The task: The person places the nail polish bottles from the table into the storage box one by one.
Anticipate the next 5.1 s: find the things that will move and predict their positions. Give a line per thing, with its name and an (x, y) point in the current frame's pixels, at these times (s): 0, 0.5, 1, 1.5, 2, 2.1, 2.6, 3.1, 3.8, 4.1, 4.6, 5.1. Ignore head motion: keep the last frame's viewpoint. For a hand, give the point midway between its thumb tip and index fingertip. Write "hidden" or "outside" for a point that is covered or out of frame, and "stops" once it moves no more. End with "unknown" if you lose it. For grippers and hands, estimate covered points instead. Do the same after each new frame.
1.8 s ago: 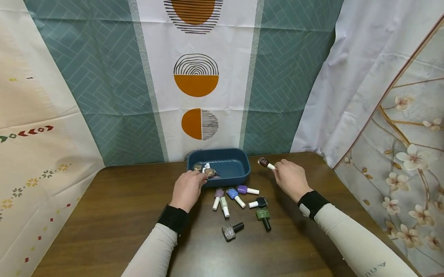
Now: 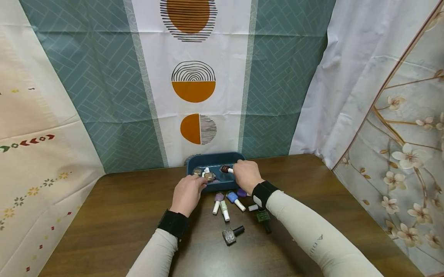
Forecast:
right hand: (233, 174) (230, 173) (229, 175) (230, 177) (230, 178) (230, 179) (230, 179) (230, 178) (228, 168) (231, 170) (236, 178) (243, 189)

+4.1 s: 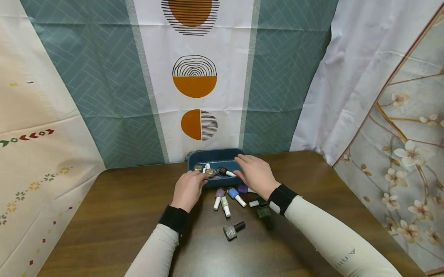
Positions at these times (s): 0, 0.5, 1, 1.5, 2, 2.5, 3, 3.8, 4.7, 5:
right hand: (232, 166) (237, 174) (244, 185) (250, 196) (256, 207) (260, 210) (264, 217) (270, 221) stops

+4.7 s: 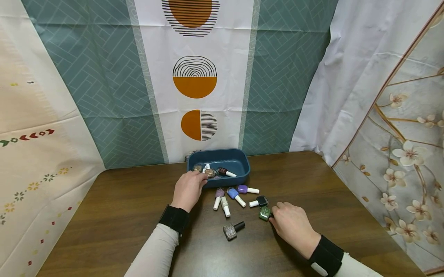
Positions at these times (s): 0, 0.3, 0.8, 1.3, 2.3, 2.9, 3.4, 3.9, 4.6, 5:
green glitter nail polish bottle with black cap: (266, 215) (266, 215) (267, 215) (266, 214) (262, 198) (258, 189) (254, 183) (248, 178) (242, 172) (239, 167)
right hand: (272, 220) (272, 220) (272, 220) (272, 219) (267, 204) (263, 195) (259, 188) (254, 183) (248, 175) (244, 170)

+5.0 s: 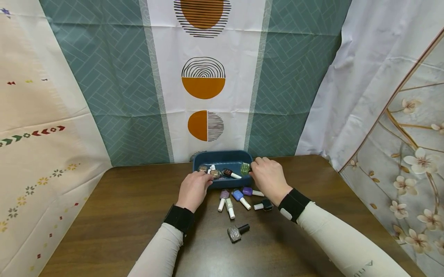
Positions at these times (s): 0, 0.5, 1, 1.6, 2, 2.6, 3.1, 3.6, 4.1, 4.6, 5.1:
green glitter nail polish bottle with black cap: (246, 168) (244, 165) (241, 165) (239, 166) (236, 166) (236, 169) (236, 170) stops
right hand: (250, 172) (248, 170) (245, 169) (243, 167) (241, 169) (240, 169) (241, 170) (241, 171) (240, 171) (239, 169) (234, 174)

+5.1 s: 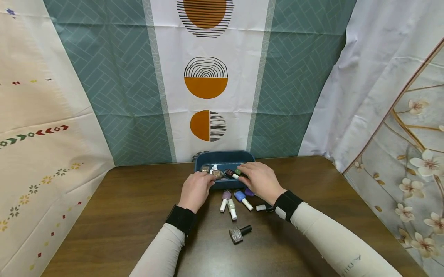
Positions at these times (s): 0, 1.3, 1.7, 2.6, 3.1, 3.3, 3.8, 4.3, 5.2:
right hand: (236, 174) (238, 208) (241, 215) (241, 228) (241, 231) (242, 232) stops

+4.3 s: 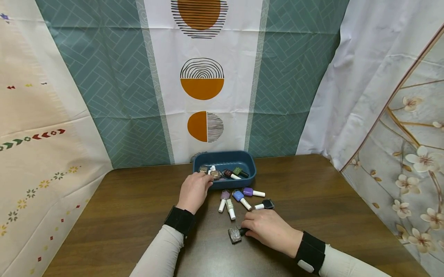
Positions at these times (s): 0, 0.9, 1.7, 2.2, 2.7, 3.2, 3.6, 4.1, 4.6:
silver glitter nail polish bottle with black cap: (238, 234) (239, 234) (238, 224) (239, 214) (240, 198) (245, 181) (248, 174) (245, 166) (243, 162)
right hand: (242, 233) (243, 232) (243, 223) (245, 213) (246, 199) (250, 183) (254, 176) (250, 169) (247, 165)

